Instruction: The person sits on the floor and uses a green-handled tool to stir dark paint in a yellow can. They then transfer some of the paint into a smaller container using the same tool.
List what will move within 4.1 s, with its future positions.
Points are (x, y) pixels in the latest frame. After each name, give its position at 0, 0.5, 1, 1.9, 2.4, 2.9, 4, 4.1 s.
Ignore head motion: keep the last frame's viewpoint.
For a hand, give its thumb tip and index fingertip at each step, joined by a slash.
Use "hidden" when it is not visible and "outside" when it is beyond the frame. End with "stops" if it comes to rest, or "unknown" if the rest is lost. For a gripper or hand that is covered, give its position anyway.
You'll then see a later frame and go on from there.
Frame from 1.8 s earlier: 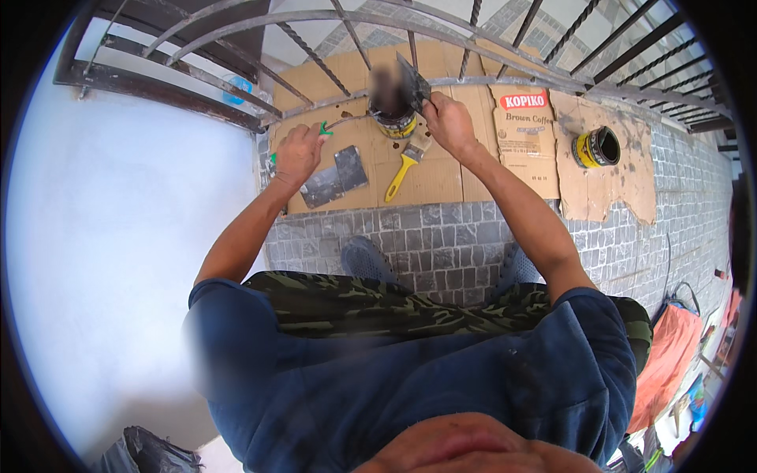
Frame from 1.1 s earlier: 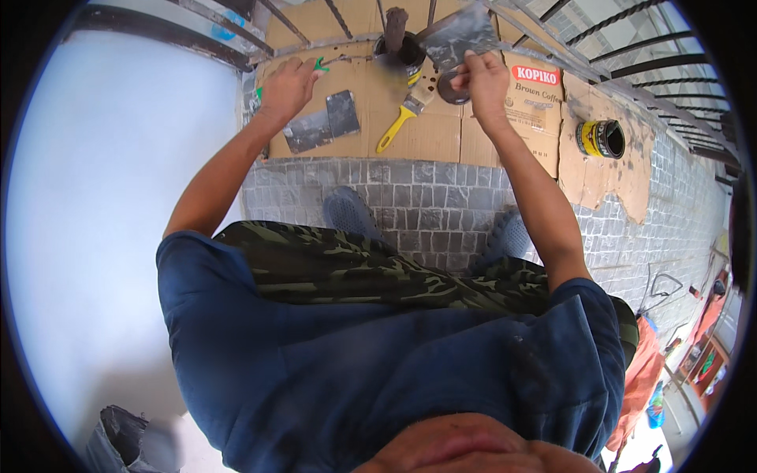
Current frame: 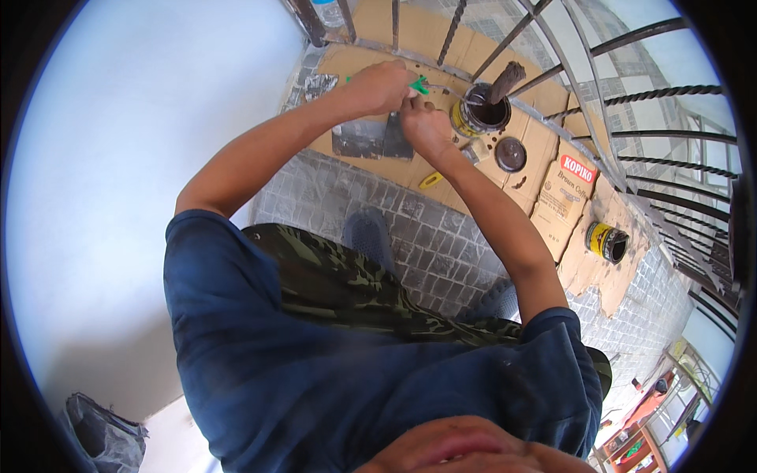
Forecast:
green-handled paint roller: (435, 88) (436, 89) (454, 123) (490, 159) (511, 154) (513, 144) (516, 152) (518, 152)
flat metal scraper blade: (384, 121) (387, 105) (389, 88) (376, 94) stops
left hand: (408, 93)/(408, 85) (408, 101)/(417, 81) (396, 114)/(402, 87) (368, 116)/(374, 94) (407, 125)/(403, 113) (402, 197)/(398, 194) (468, 274)/(467, 250) (470, 267)/(466, 246)
right hand: (406, 115)/(410, 109) (432, 117)/(414, 114) (432, 132)/(424, 135) (487, 185)/(478, 185) (518, 178)/(515, 188) (523, 175)/(523, 178) stops

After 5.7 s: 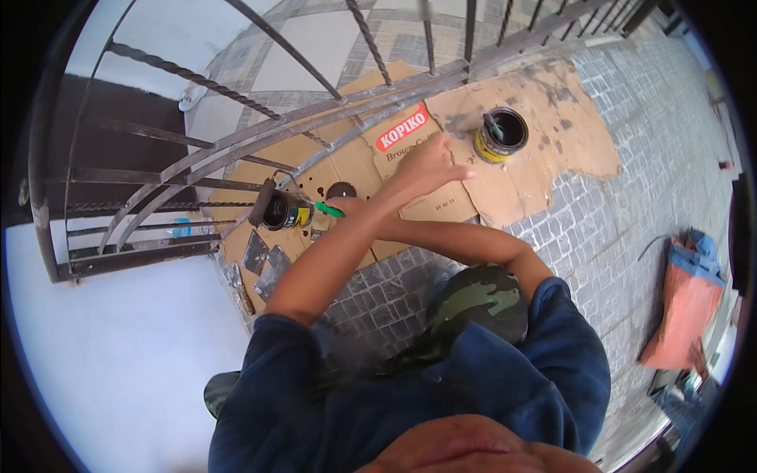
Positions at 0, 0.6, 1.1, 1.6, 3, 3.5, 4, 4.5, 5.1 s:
green-handled paint roller: (305, 203) (300, 222) (299, 220) (298, 223) (300, 226) (296, 234) (292, 238) (274, 239) (276, 241)
yellow can of dark paint: (500, 135) (505, 129) (501, 127) (396, 137) (401, 160) stops
dark-handled paintbrush: (493, 128) (493, 128) (490, 124) (383, 139) (387, 162) (385, 148) (406, 130) stops
left hand: (469, 186)/(454, 153) (509, 159)/(469, 106) (509, 150)/(484, 114) (418, 154)/(381, 132) (312, 228)/(324, 231) (309, 236)/(318, 245) (303, 245)/(309, 253) (283, 252)/(287, 261) (284, 256)/(282, 263)
right hand: (341, 225)/(326, 211) (329, 239)/(319, 223) (328, 238)/(319, 225) (332, 239)/(321, 227) (321, 246)/(316, 231) (379, 150)/(389, 146) (396, 133)/(403, 125) (399, 132)/(406, 130) (404, 135)/(411, 132)

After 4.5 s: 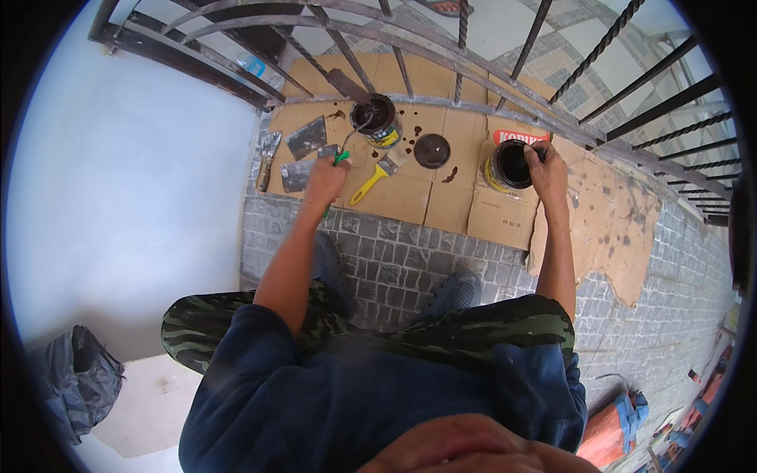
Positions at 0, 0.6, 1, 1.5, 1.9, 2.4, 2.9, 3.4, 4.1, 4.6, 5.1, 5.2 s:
dark-handled paintbrush: (536, 153) (536, 153) (532, 154) (529, 153) (531, 153) (531, 152) (531, 156) (534, 166) (555, 178) (553, 166) stops
right hand: (529, 147)/(532, 148) (530, 152)/(534, 153) (525, 152)/(530, 148) (526, 151)/(530, 150) (525, 149)/(530, 150) (524, 149)/(531, 150) (525, 151)/(531, 153) (528, 159)/(528, 164) (570, 175)/(566, 176) (566, 152)/(563, 162) stops

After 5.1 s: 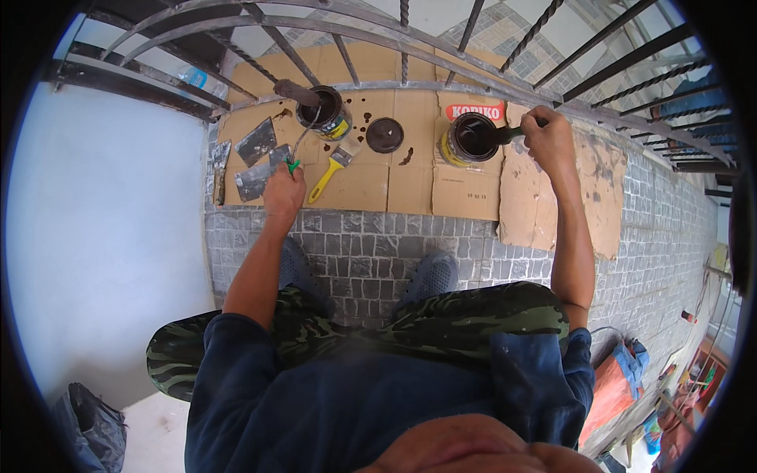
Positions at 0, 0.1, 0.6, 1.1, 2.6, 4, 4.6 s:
dark-handled paintbrush: (512, 132) (513, 132) (499, 153) (502, 152) (498, 169) (510, 157) (503, 166)
left hand: (298, 166)/(288, 172) (299, 167)/(288, 172) (300, 166)/(291, 170) (299, 168)/(288, 171) (278, 157)/(263, 158) (296, 164)/(283, 165) (298, 165)/(285, 167)
right hand: (528, 118)/(524, 125) (529, 119)/(525, 126) (512, 157)/(508, 149) (517, 154)/(514, 147) (516, 186)/(499, 179) (526, 172)/(523, 163) (521, 184)/(510, 177)

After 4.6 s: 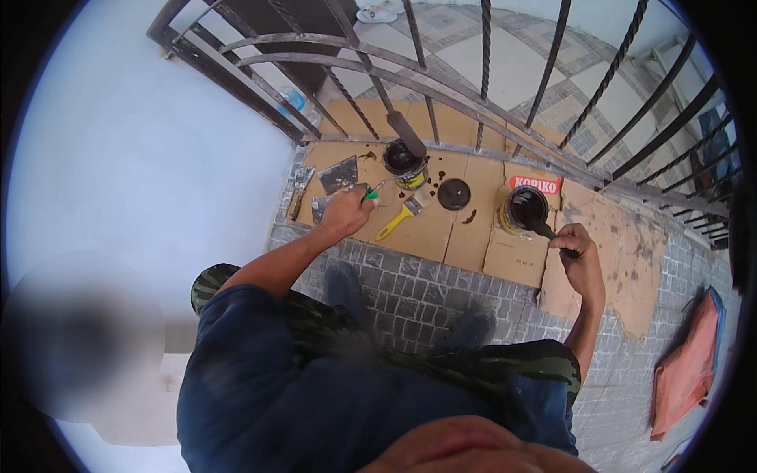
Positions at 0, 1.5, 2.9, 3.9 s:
green-handled paint roller: (383, 182) (418, 190) (485, 206) (485, 206)
left hand: (376, 202)/(363, 202) (402, 212)/(393, 212) (470, 220)/(456, 211) (469, 220)/(456, 211)
right hand: (564, 252)/(554, 244) (559, 241)/(560, 234) (573, 246)/(569, 238) (556, 247)/(555, 239)

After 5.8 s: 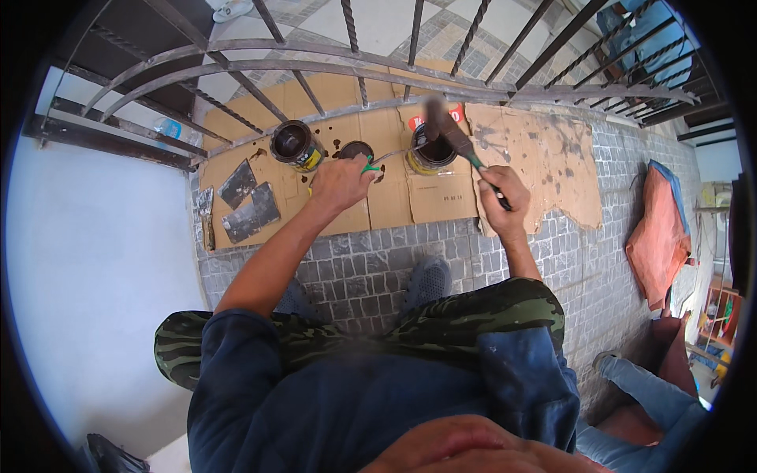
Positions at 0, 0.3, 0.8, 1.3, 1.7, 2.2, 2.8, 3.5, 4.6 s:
right hand: (486, 182)/(486, 173) (471, 178)/(470, 169) (491, 182)/(488, 175) (478, 171)/(475, 164) (477, 173)/(475, 167) (488, 176)/(485, 169) (491, 183)/(493, 174) (468, 170)/(467, 166) (496, 163)/(489, 165)

